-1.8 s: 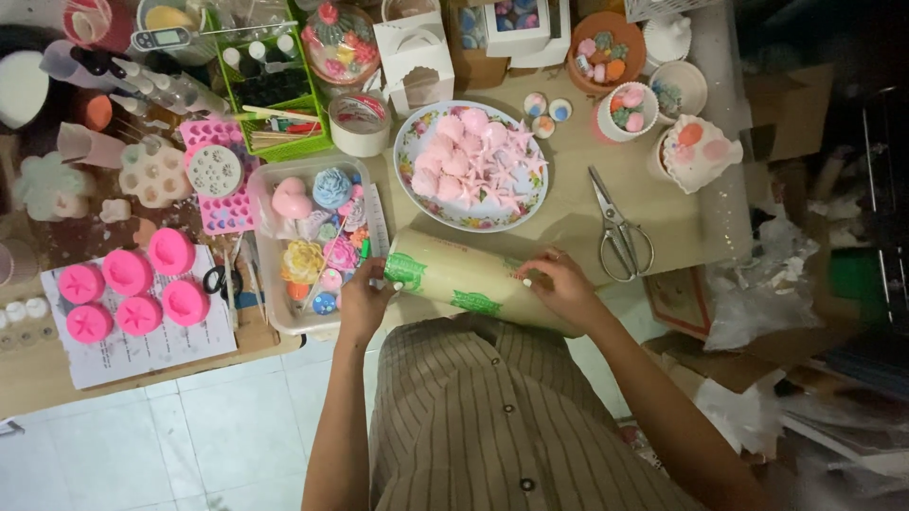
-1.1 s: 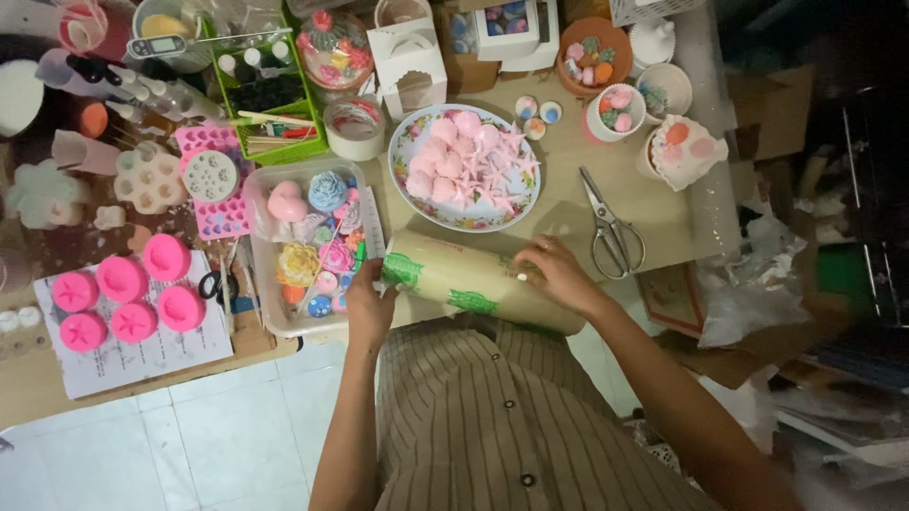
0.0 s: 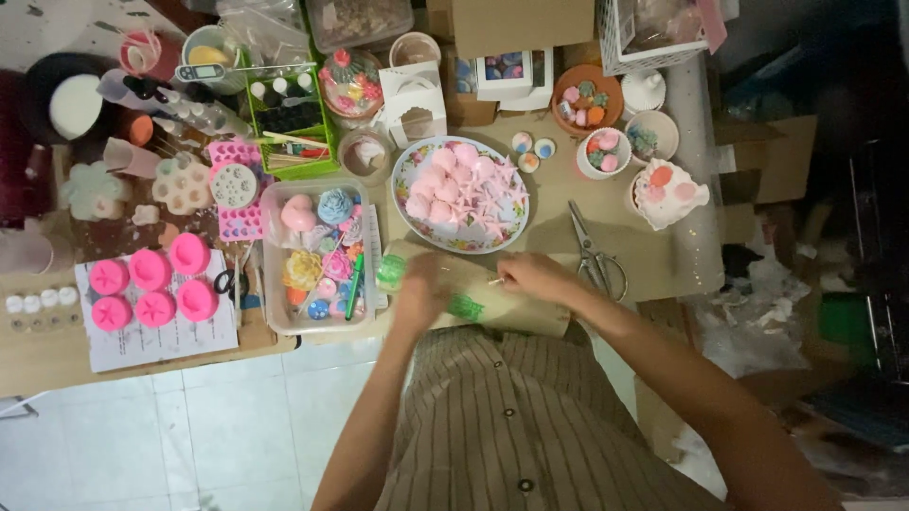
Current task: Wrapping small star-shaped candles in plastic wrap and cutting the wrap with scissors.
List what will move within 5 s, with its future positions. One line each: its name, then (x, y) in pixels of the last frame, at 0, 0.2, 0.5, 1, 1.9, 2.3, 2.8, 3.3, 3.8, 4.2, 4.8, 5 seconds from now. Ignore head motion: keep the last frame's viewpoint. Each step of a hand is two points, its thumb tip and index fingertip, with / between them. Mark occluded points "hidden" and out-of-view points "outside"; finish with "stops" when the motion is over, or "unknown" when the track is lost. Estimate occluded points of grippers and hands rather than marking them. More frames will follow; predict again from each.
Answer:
left hand: (449, 288)/(439, 255) (500, 277)/(500, 271) (498, 280)/(499, 273) (499, 282)/(502, 277) (505, 278)/(503, 272) (501, 283)/(500, 277) (501, 277)/(499, 274) (498, 272)/(501, 266) (498, 270)/(488, 261) (459, 314)/(473, 253) (559, 277)/(555, 243) (557, 269)/(559, 258)
right hand: (506, 283)/(512, 282) (509, 278)/(511, 273) (524, 278)/(520, 276) (538, 286)/(532, 283) (544, 269)/(539, 266) (549, 285)/(547, 285) (548, 289)/(552, 283) (564, 285)/(555, 280) (569, 306)/(581, 295) (581, 286)/(575, 282) (561, 254)/(558, 245) (564, 254)/(564, 238)

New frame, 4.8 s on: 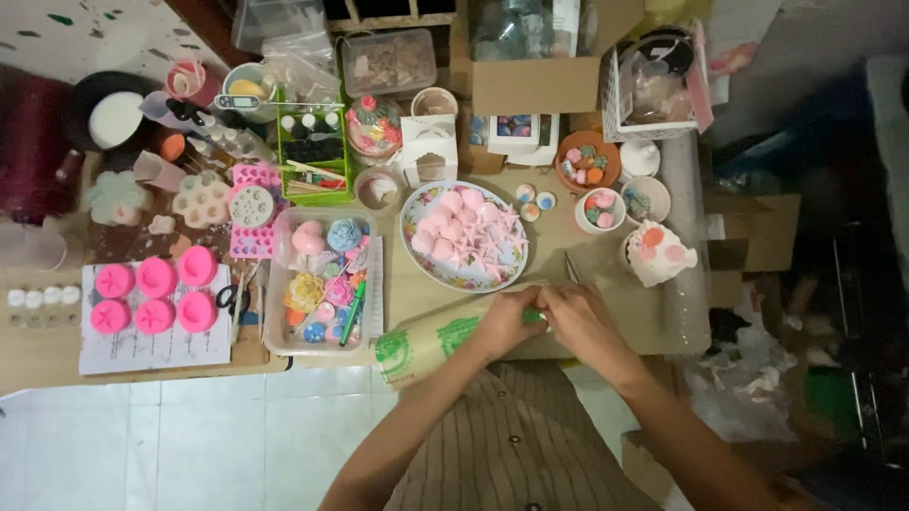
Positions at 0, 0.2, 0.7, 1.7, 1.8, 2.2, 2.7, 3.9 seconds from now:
roll of plastic wrap with green print: (466, 335) (460, 339) (454, 320) (463, 326) (464, 327) (483, 326) (486, 334) (486, 334)
pink star-shaped candle: hidden hidden hidden hidden (507, 256) (541, 284) (532, 288) (527, 305)
left hand: (545, 333)/(544, 300) (544, 325)/(547, 315) (526, 328)/(531, 321) (530, 334)/(537, 326) (528, 323)/(535, 314) (538, 282)/(544, 277) (537, 283)/(543, 277) (526, 284)/(528, 276)
right hand: (548, 311)/(546, 303) (551, 311)/(552, 296) (490, 246)/(486, 242) (489, 262)/(494, 248) (498, 264)/(504, 254) (540, 287)/(534, 274) (545, 289)/(531, 284) (533, 313)/(540, 287)

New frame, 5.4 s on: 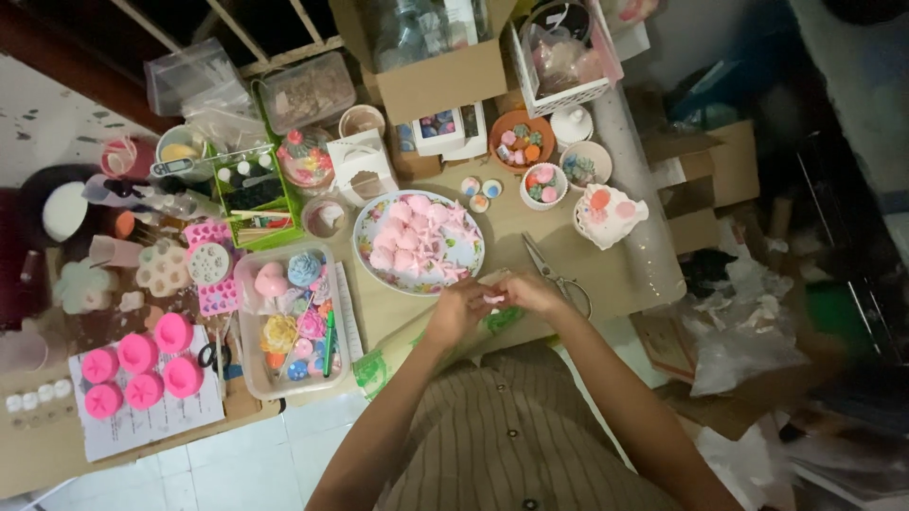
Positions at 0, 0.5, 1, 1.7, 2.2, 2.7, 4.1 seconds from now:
large metal scissors: (548, 274) (548, 274) (565, 299) (548, 315) (540, 322) (507, 324) (550, 304)
pink star-shaped candle: (493, 298) (488, 294) (483, 282) (491, 290) (488, 286) (489, 281) (479, 246)
left hand: (488, 307)/(493, 292) (485, 301)/(484, 290) (483, 286)/(479, 280) (488, 295)/(491, 288) (483, 290)/(487, 281) (486, 283)/(487, 276) (470, 262)/(467, 247)
right hand: (499, 289)/(489, 294) (555, 276)/(559, 276) (568, 327)/(583, 309) (563, 339)/(564, 302) (550, 347)/(561, 315) (513, 345)/(526, 321) (543, 271)/(542, 253)

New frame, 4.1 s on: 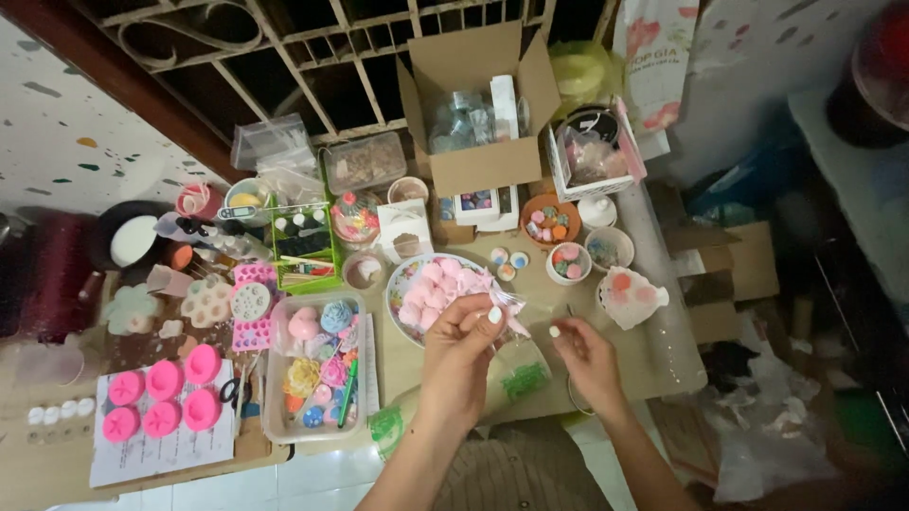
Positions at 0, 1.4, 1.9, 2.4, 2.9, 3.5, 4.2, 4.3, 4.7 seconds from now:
pink star-shaped candle: (503, 302) (529, 387) (520, 400) (500, 380) (506, 391) (515, 397) (502, 366) (502, 364) (504, 354)
left hand: (494, 315)/(492, 302) (516, 376)/(528, 369) (514, 396)/(521, 391) (499, 379)/(503, 372) (504, 399)/(509, 386) (510, 405)/(514, 352) (509, 382)/(506, 366) (504, 382)/(503, 362) (509, 375)/(509, 355)
right hand: (556, 339)/(556, 322) (530, 384)/(543, 370) (538, 385)/(562, 366) (538, 398)/(548, 391) (551, 379)/(553, 380) (526, 380)/(501, 378) (525, 379)/(518, 361) (526, 378)/(521, 362) (527, 370)/(524, 358)

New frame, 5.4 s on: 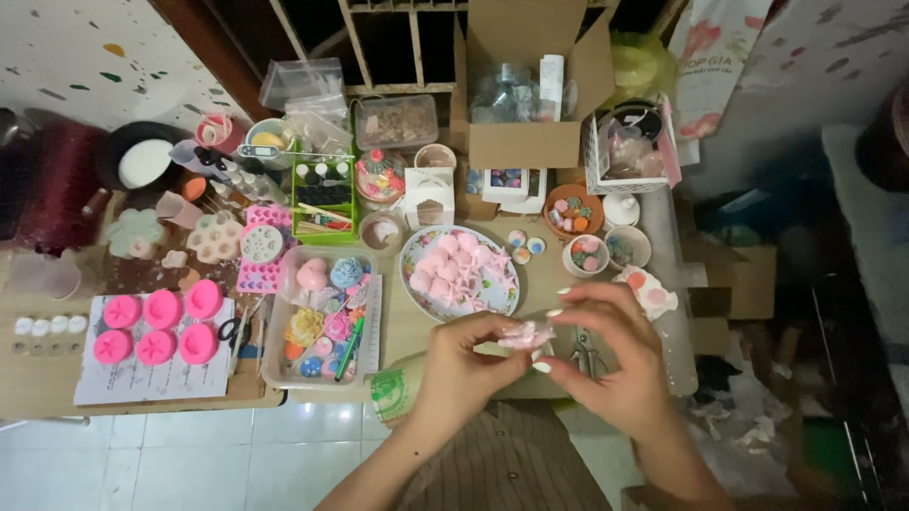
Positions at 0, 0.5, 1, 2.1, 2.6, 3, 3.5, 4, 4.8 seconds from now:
roll of plastic wrap with green print: (462, 375) (462, 375) (462, 375) (462, 375) (462, 375) (462, 375) (462, 375) (462, 375) (445, 360)
pink star-shaped candle: (524, 336) (515, 341) hidden (511, 353) (521, 366) (521, 360) (501, 328) (477, 358) (476, 259)
left hand: (524, 354)/(526, 330) (514, 354)/(518, 334) (512, 381)/(535, 347) (511, 360)/(511, 333) (515, 366)/(520, 350) (517, 361)/(521, 343) (489, 323)/(489, 307) (464, 358)/(464, 345) (365, 411)/(368, 405)
right hand: (545, 356)/(559, 311) (548, 347)/(550, 339) (539, 331)/(535, 326) (542, 362)/(545, 349) (544, 349)/(540, 344) (528, 348)/(504, 350) (517, 337)/(514, 320) (487, 353)/(485, 347) (472, 272)/(469, 266)

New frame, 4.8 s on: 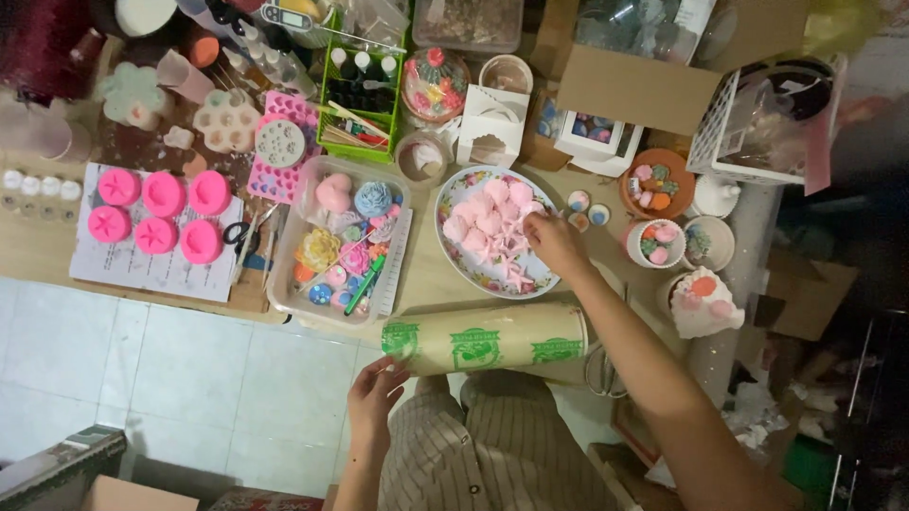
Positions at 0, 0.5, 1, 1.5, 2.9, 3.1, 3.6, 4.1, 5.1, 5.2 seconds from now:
roll of plastic wrap with green print: (484, 339) (489, 332) (494, 335) (501, 334) (504, 340) (499, 336) (509, 337) (516, 347) (509, 341) (509, 341)
pink star-shaped candle: (517, 278) (517, 278) (517, 278) (517, 278) (521, 278) (531, 294) (533, 324) (504, 319) (516, 321) (518, 319)
left hand: (388, 368)/(391, 359) (375, 344)/(372, 338) (408, 320)/(406, 301) (417, 313)/(403, 287) (517, 361)/(524, 359) (520, 331)/(528, 327) (529, 357)/(539, 361) (530, 411)/(537, 408) (533, 313)/(539, 308) (534, 314)/(539, 310)
right hand: (531, 236)/(529, 228) (593, 300)/(590, 304) (577, 339)/(594, 337) (532, 326)/(532, 318) (521, 290)/(525, 280) (532, 306)/(537, 295) (529, 324)/(524, 319) (509, 328)/(508, 310) (528, 328)/(517, 318) (529, 325)/(517, 319)

